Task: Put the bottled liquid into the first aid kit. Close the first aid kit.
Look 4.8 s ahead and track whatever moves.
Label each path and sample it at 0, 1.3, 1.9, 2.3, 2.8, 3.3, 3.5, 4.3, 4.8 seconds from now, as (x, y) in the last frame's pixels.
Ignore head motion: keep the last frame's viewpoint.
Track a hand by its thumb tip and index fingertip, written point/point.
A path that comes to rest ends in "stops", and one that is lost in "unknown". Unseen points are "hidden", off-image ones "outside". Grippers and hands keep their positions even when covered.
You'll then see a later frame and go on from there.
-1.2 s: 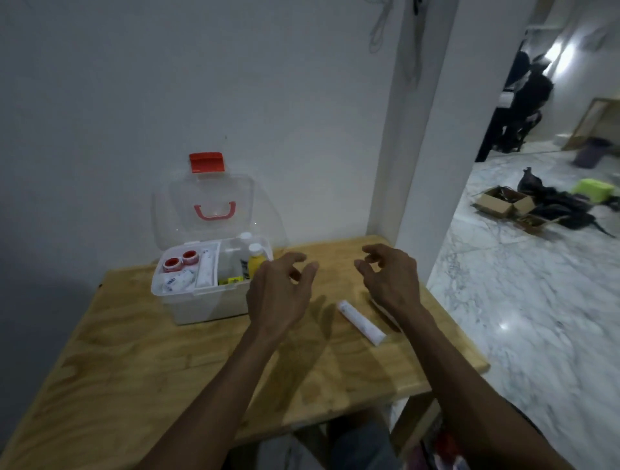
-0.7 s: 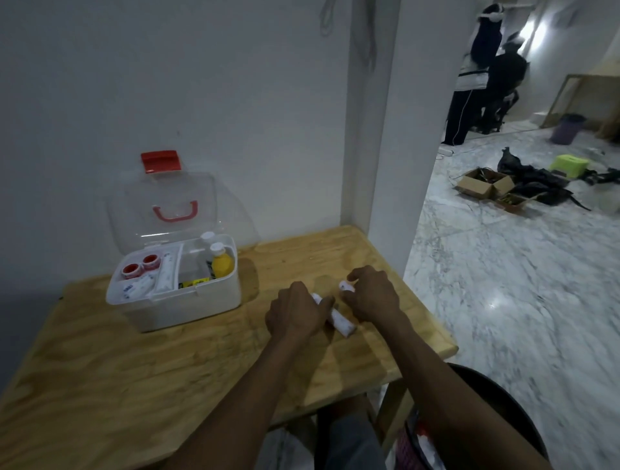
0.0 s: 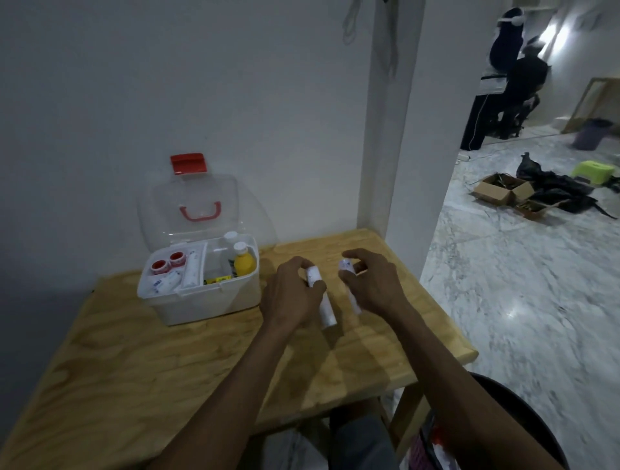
white cylindrical tube: (322, 297) (224, 259) (234, 271) (234, 270) (234, 270) (234, 270) (234, 270) hidden hidden
white tube with printed end: (351, 283) (246, 256) (248, 269) (247, 268) (248, 268) (248, 268) (248, 268) hidden hidden
clear first aid kit lid with red handle and latch: (196, 206) (196, 206) (196, 206) (196, 206) (196, 206) (196, 204) (196, 203) (194, 239) (200, 255)
left hand: (322, 279)/(316, 266) (230, 261)/(223, 248) (229, 267)/(228, 256) (229, 267)/(227, 251) (191, 223)/(183, 216) (148, 189)/(129, 191) (145, 185)/(133, 191) (137, 224)/(147, 244) (156, 256)/(149, 246)
right hand: (342, 267)/(343, 253) (239, 255)/(243, 243) (242, 262)/(247, 253) (239, 262)/(245, 248) (234, 220)/(243, 210) (229, 179)/(250, 168) (230, 176)/(248, 168) (228, 213)/(231, 216) (224, 243)/(230, 233)

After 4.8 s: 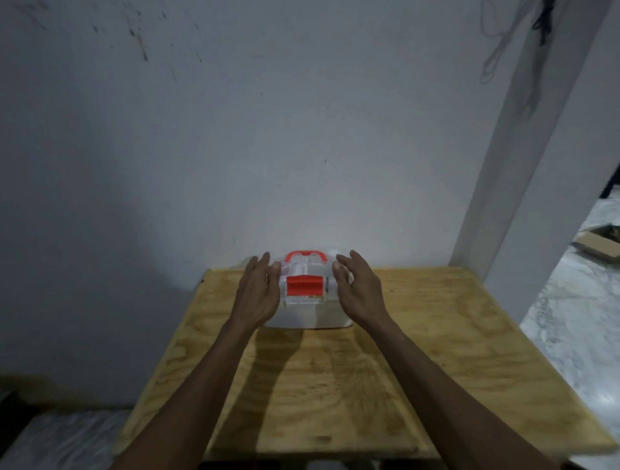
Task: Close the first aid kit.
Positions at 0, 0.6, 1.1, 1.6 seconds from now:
left hand: (276, 264)/(267, 253) (299, 288)/(269, 254) (303, 301)/(273, 260) (300, 283)/(275, 249)
right hand: (337, 262)/(339, 253) (315, 287)/(336, 256) (310, 297)/(334, 260) (311, 282)/(335, 248)

